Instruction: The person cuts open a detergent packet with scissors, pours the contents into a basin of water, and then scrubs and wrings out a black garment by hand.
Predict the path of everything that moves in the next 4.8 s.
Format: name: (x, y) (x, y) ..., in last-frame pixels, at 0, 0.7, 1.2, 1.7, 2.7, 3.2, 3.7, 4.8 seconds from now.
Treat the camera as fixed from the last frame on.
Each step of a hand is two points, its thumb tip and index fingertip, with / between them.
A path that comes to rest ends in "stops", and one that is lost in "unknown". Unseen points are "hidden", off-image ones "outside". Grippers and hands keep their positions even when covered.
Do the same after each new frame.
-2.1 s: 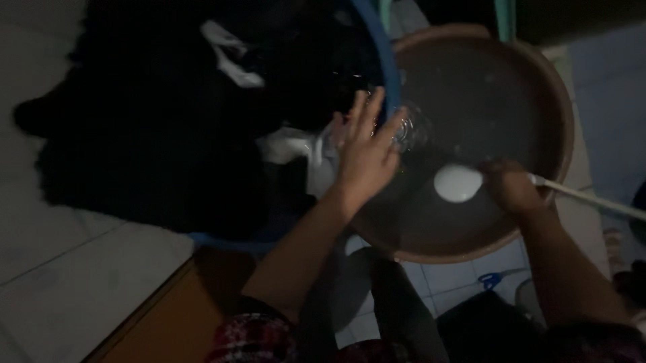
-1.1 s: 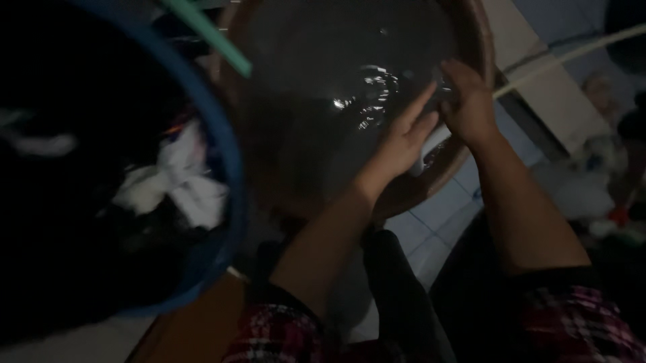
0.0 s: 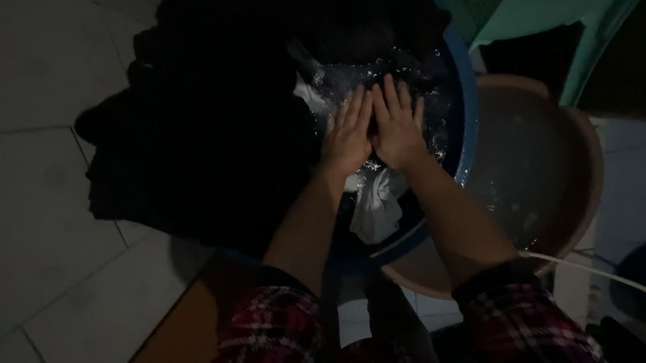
black garment with white print: (373, 111) (371, 92) (370, 105) (364, 114) (377, 124) (358, 114) (369, 116) (379, 105)
left hand: (371, 137)/(368, 91) (366, 129)/(356, 90) (370, 141)/(359, 85) (367, 131)/(356, 96) (373, 152)/(356, 103) (355, 128)/(343, 103) (368, 146)/(353, 83) (365, 127)/(365, 81)
right hand: (371, 136)/(376, 87) (395, 107)/(381, 85) (374, 118)/(379, 83) (367, 120)/(372, 89) (390, 158)/(374, 103) (369, 131)/(362, 82) (393, 122)/(378, 97) (382, 140)/(379, 76)

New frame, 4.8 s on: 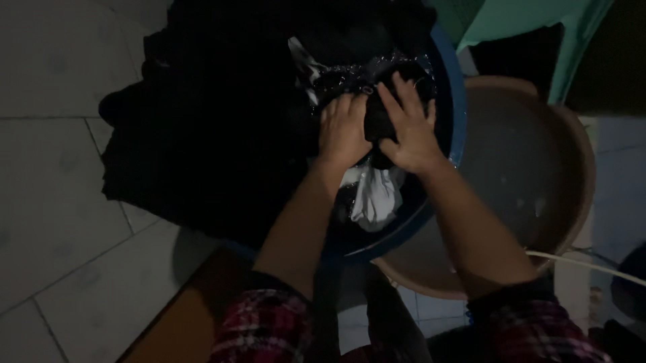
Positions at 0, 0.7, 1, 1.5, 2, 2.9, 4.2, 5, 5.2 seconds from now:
black garment with white print: (380, 116) (369, 128) (370, 114) (398, 120) (423, 88) (370, 129) (414, 107) (389, 150) (388, 151)
left hand: (368, 137)/(366, 94) (359, 132)/(358, 108) (363, 141)/(361, 96) (383, 171)/(370, 77) (392, 117)/(372, 73) (350, 135)/(354, 103) (418, 159)/(400, 90) (348, 94)/(319, 105) (324, 94)/(331, 100)
right hand: (384, 148)/(379, 89) (367, 133)/(378, 86) (375, 147)/(375, 88) (406, 133)/(422, 88) (434, 124)/(466, 55) (372, 152)/(376, 101) (490, 104)/(462, 80) (469, 152)/(405, 145) (491, 141)/(424, 138)

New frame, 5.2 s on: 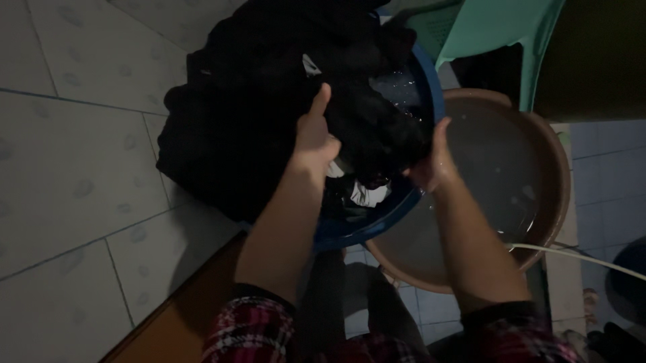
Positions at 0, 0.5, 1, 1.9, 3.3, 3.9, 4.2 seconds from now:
black garment with white print: (376, 136) (361, 121) (361, 127) (380, 85) outside outside outside
left hand: (323, 88)/(330, 100) (361, 163)/(351, 150) (350, 126)/(349, 121) (314, 73)/(330, 30) outside (413, 134)/outside (429, 108)/(407, 8)
right hand: (451, 116)/(405, 128) (398, 127)/(397, 117) (369, 150)/(379, 128) (451, 72)/(442, 44) outside unknown

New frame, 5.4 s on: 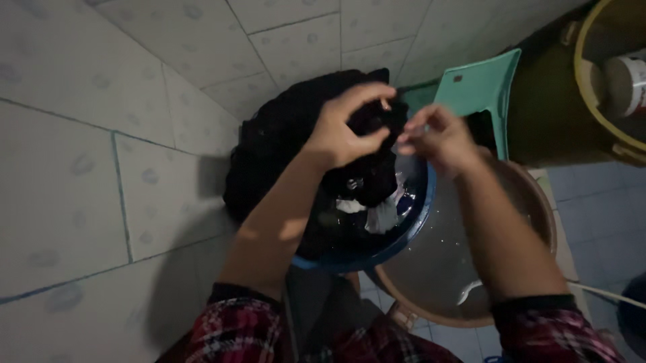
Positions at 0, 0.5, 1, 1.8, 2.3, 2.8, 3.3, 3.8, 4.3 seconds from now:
black garment with white print: (371, 151) (358, 139) (367, 153) (358, 162) (371, 146) (362, 170) (362, 151) (362, 148) (366, 138)
left hand: (388, 134)/(395, 89) (363, 118)/(376, 81) (362, 194)/(354, 168) (328, 144)/(336, 144) (361, 80)/(371, 90) (367, 139)/(367, 138) (359, 181)/(344, 150) (318, 148)/(330, 145) (357, 110)/(374, 107)
right hand: (415, 146)/(413, 116) (385, 172)/(381, 169) (380, 122)/(370, 117) (385, 158)/(387, 135) (377, 201)/(393, 170) (382, 176)/(384, 174) (375, 142)/(381, 141) (424, 85)/(432, 92) (376, 153)/(373, 133)

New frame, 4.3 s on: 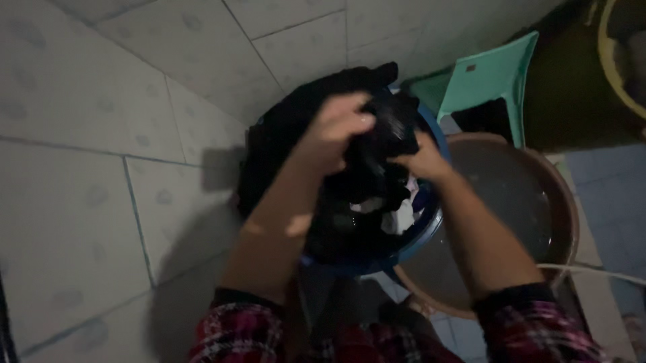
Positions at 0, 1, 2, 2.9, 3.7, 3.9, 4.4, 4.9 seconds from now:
black garment with white print: (378, 146) (367, 168) (357, 163) (382, 172) (378, 170) (380, 162) (370, 170) (375, 166)
left hand: (372, 124)/(389, 118) (349, 145)/(345, 147) (330, 167)/(333, 152) (351, 191)/(358, 173) (378, 147)/(378, 150) (357, 128)/(367, 127) (354, 144)/(350, 153) (364, 163)/(358, 156)
right hand: (388, 158)/(385, 138) (376, 186)/(382, 166) (371, 183)/(375, 152) (407, 151)/(398, 148) (383, 195)/(403, 162) (411, 176)/(407, 173) (389, 212)/(388, 206) (395, 168)/(399, 143)

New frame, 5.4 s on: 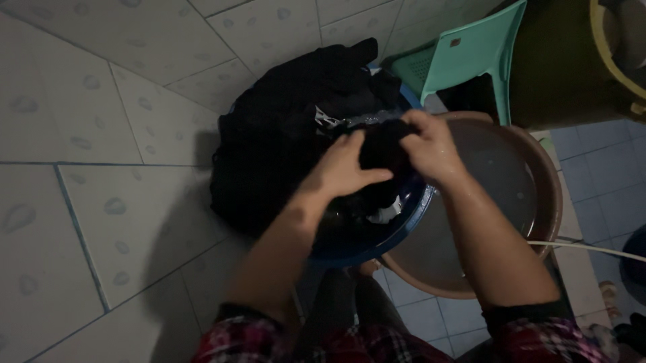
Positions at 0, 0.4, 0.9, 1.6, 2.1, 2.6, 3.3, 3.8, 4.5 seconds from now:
black garment with white print: (382, 156) (376, 164) (364, 168) (367, 166) (382, 150) (371, 154) (369, 156) (369, 156) (376, 162)
left hand: (377, 175)/(362, 141) (354, 126)/(363, 121) (344, 129)/(337, 127) (355, 135)/(361, 126) (361, 123)/(365, 141) (356, 130)/(358, 133) (364, 132)/(360, 143) (366, 134)/(353, 128) (380, 138)/(373, 139)
right hand: (407, 138)/(400, 133) (399, 147)/(403, 136) (372, 166)/(372, 165) (383, 163)/(380, 158) (398, 126)/(397, 129) (385, 140)/(390, 134) (386, 142)/(384, 135) (382, 168)/(371, 162) (377, 165)/(375, 165)

